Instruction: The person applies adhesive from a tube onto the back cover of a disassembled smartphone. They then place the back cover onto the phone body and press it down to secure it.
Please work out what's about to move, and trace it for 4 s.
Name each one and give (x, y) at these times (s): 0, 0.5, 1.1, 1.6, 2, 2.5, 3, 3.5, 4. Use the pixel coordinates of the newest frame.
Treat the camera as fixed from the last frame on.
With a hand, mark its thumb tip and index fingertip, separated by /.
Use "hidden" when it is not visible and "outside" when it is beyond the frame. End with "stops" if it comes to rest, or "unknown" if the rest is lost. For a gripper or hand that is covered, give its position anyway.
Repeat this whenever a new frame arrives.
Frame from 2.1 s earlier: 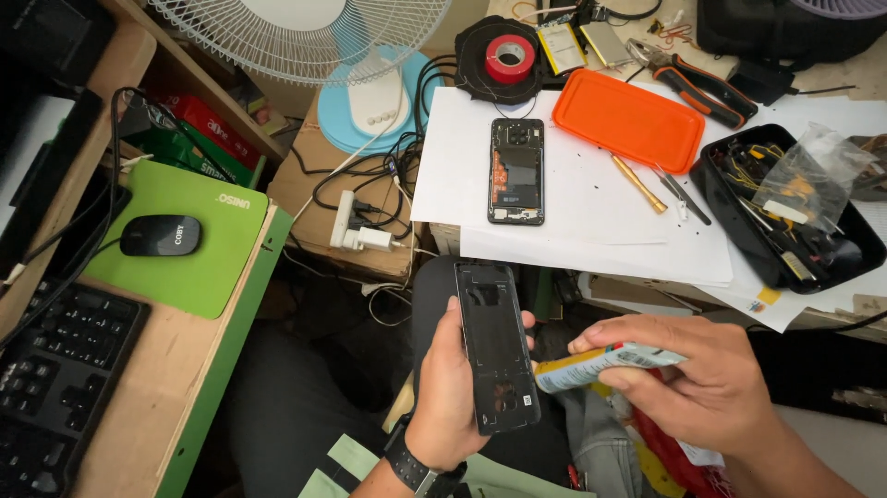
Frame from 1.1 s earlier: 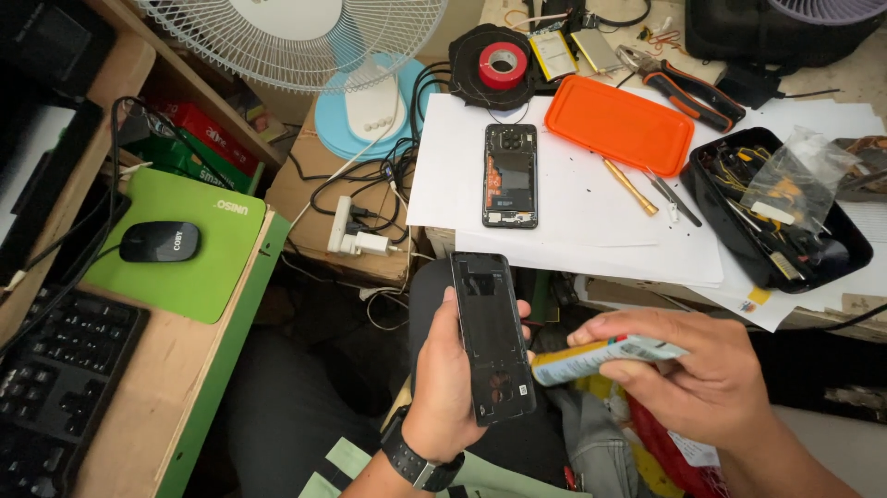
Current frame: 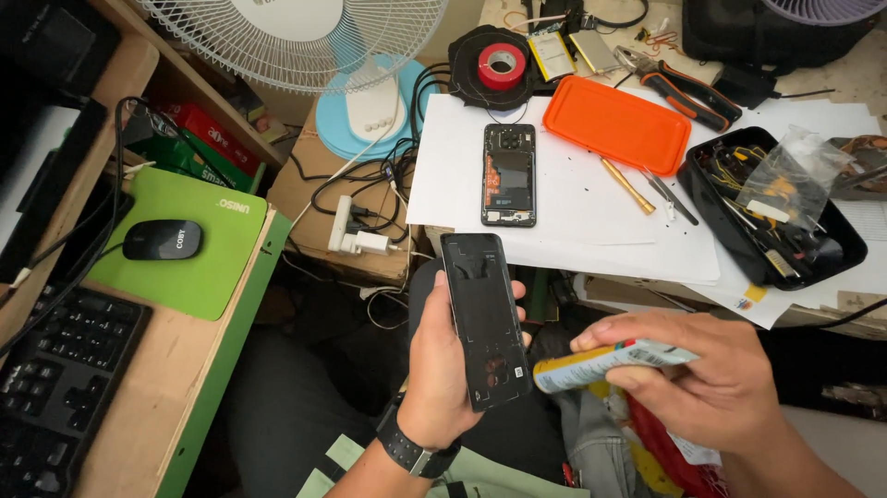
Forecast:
black phone back cover: (485, 321) (482, 317) (477, 307) stops
silver and yellow adhesive tube: (610, 362) (615, 363) (622, 363) (618, 362) (613, 363) (613, 358) (597, 359) (584, 357) (580, 353)
left hand: (441, 275)/(513, 280) (437, 271)/(511, 275) (430, 269)/(508, 258) stops
right hand: (609, 367)/(598, 332) (611, 368)/(603, 332) (623, 367)/(613, 329) (617, 366)/(610, 327) (611, 367)/(604, 328) (612, 361)/(605, 324) (594, 362)/(588, 325) (581, 363)/(574, 322) (578, 360)/(572, 319)

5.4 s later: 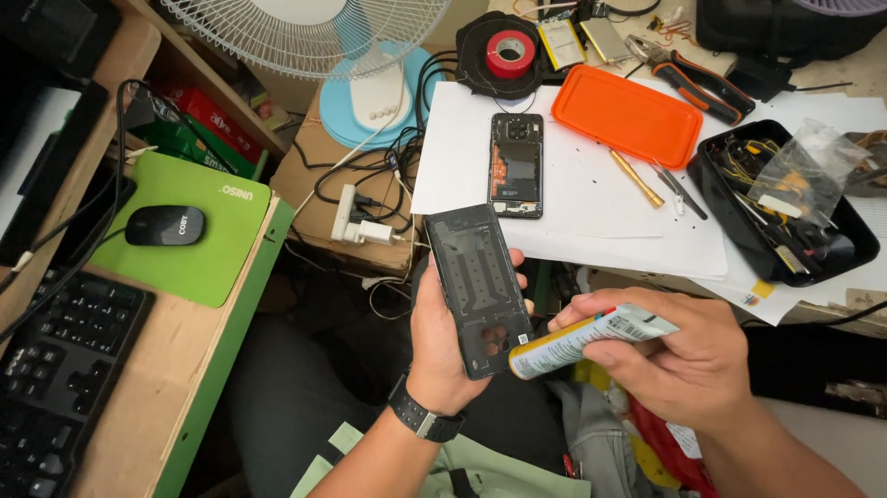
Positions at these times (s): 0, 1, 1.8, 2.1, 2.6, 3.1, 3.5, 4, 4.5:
black phone back cover: (478, 289) (484, 288) (492, 290) (499, 293) (511, 300) (510, 302) (510, 303) stops
silver and yellow adhesive tube: (586, 339) (578, 339) (558, 344) (556, 341) (549, 329) (550, 328) (552, 337) (552, 325) (554, 321)
left hand: (439, 250)/(503, 249) (443, 249)/(508, 245) (457, 249)/(522, 254) (469, 253)/(542, 269) (492, 261)/(546, 270) (494, 265)/(544, 270) (491, 263)/(543, 271) (496, 264)/(545, 271) (500, 267)/(527, 284)
right hand: (585, 343)/(578, 306) (576, 344)/(569, 304) (556, 352)/(549, 307) (556, 350)/(545, 307) (551, 334)/(543, 293) (552, 333)/(544, 294) (555, 342)/(545, 303) (556, 327)/(550, 288) (557, 322)/(551, 286)

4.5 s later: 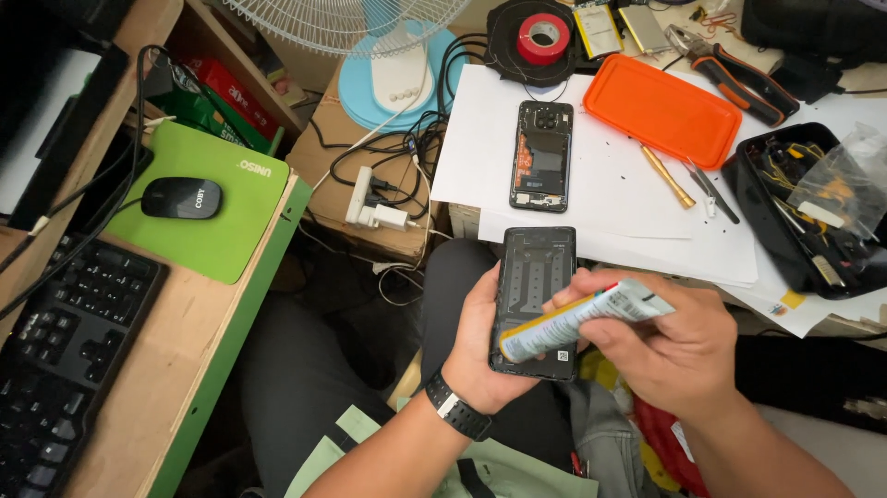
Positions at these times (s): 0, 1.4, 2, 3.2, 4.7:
black phone back cover: (535, 302) (537, 302) (539, 302) (544, 314) (549, 316)
silver and yellow adhesive tube: (581, 320) (586, 302) (592, 294) (601, 280) (613, 270)
left hand: (521, 259)/(550, 279) (510, 260)/(565, 267) (507, 259)/(570, 272) (513, 257)/(581, 267) (522, 258)/(595, 268)
right hand: (585, 321)/(579, 283) (591, 302)/(585, 273) (598, 294)/(594, 265) (612, 275)/(605, 250) (624, 264)/(619, 238)

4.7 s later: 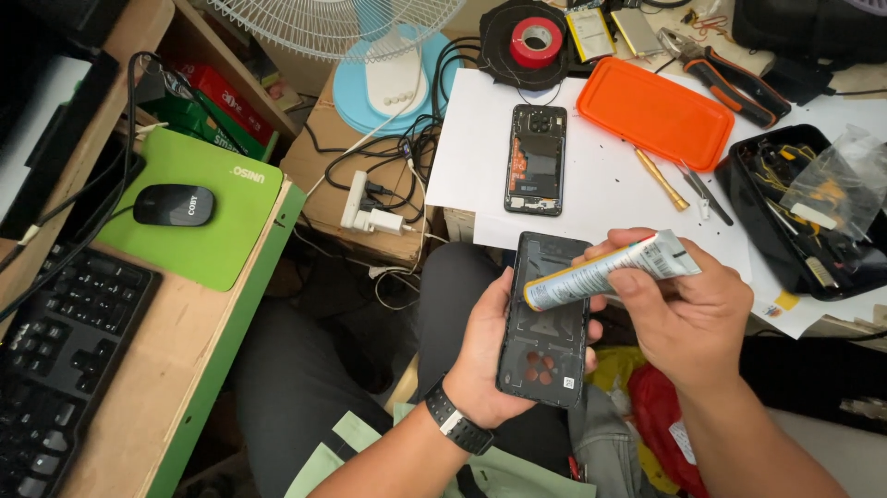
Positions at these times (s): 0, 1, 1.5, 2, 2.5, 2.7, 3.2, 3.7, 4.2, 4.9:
black phone back cover: (545, 320) (533, 332) (500, 315) (480, 237) (500, 285) (460, 290) (537, 353) (552, 364) stops
silver and yellow adhesive tube: (607, 274) (669, 236) (716, 244) (693, 238) (672, 233) (664, 231) (687, 230) (691, 253) stops
left hand: (517, 262)/(590, 271) (511, 264)/(588, 300) (462, 242)/(555, 284) (495, 321)/(502, 226) (505, 335)/(499, 242) (444, 235)/(499, 242) (499, 282)/(590, 313) (522, 297)/(606, 327) (512, 294)/(593, 332) (513, 295)/(594, 329)
right hand: (618, 268)/(612, 242) (708, 215)/(675, 205) (730, 223)/(695, 218) unknown

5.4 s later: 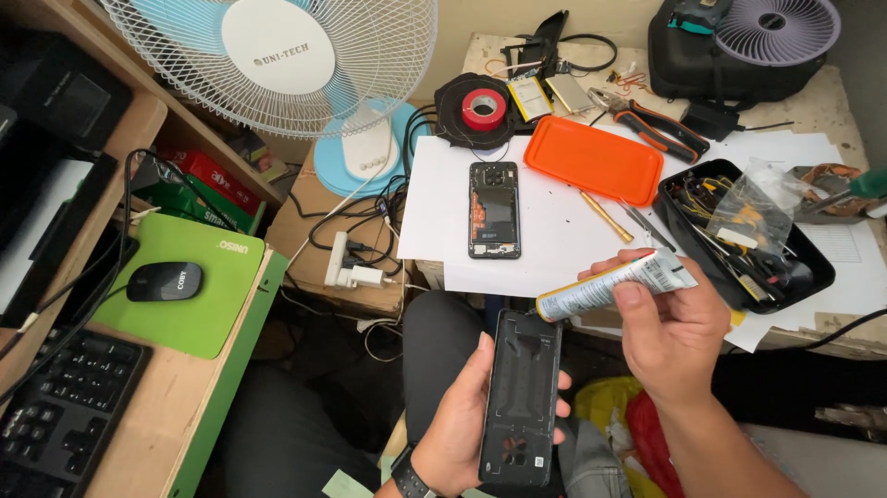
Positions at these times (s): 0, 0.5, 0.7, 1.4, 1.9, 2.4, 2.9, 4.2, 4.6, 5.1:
black phone back cover: (521, 397) (513, 393) (498, 387) (484, 368) (515, 343) (548, 325) hidden (599, 365) (599, 367) (597, 372)
silver and yellow adhesive tube: (614, 286) (615, 286) (633, 276) (538, 310) (500, 282) (528, 285) (552, 315) (563, 320) stops
small white tube cap: hidden hidden hidden hidden hidden hidden (597, 261) (573, 270) (572, 272) (573, 291)
left hand: (486, 335)/(561, 358) (475, 330)/(554, 352) (458, 327)/(542, 347) (437, 333)/(517, 338) (487, 300)/(541, 295) (559, 331)/(576, 292) (582, 365)/(601, 325) (602, 375)/(615, 337) (602, 378)/(614, 340) (605, 384)/(612, 352)
right hand: (625, 283)/(624, 262) (627, 279)/(626, 261) (663, 263)/(650, 242) (562, 319)/(555, 307) (603, 277)/(592, 279) (657, 235)/(649, 231) (606, 260)/(598, 250) (577, 266)/(566, 265) (577, 266)/(566, 265) (584, 288)/(564, 289)

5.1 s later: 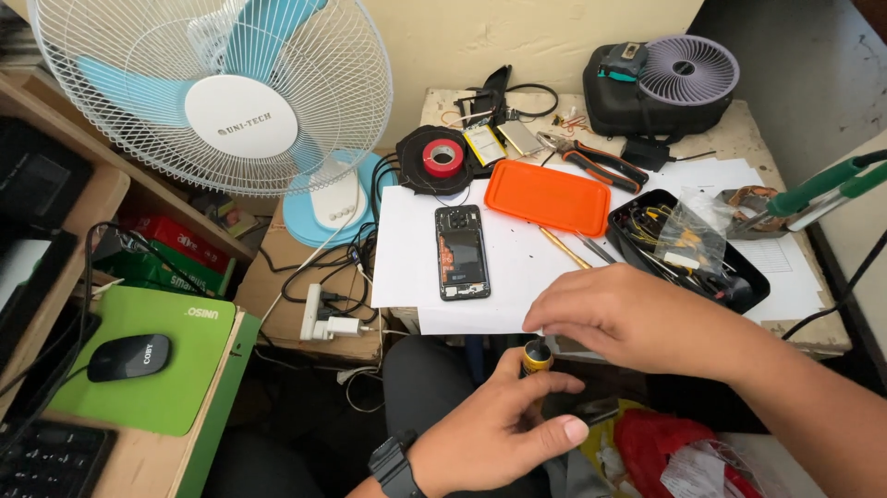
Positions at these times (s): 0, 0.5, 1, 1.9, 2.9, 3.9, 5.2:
black phone back cover: (571, 409) (575, 417) (583, 423) (601, 420) (609, 418) (481, 376) (466, 305)
silver and yellow adhesive tube: (536, 367) (539, 372) (547, 375) (562, 366) (569, 364) (601, 218) (549, 192)
left hand: (578, 422)/(584, 386) (587, 441)/(582, 397) (594, 447)/(585, 402) (611, 445)/(598, 394) (621, 448)/(606, 393) (466, 335)/(518, 336) (406, 310)/(406, 259)
right hand: (548, 329)/(531, 331) (560, 342)/(568, 350) (533, 348)/(592, 339) (547, 335)/(595, 337) (560, 339)/(600, 340) (653, 224)/(656, 218) (480, 358)/(503, 280)

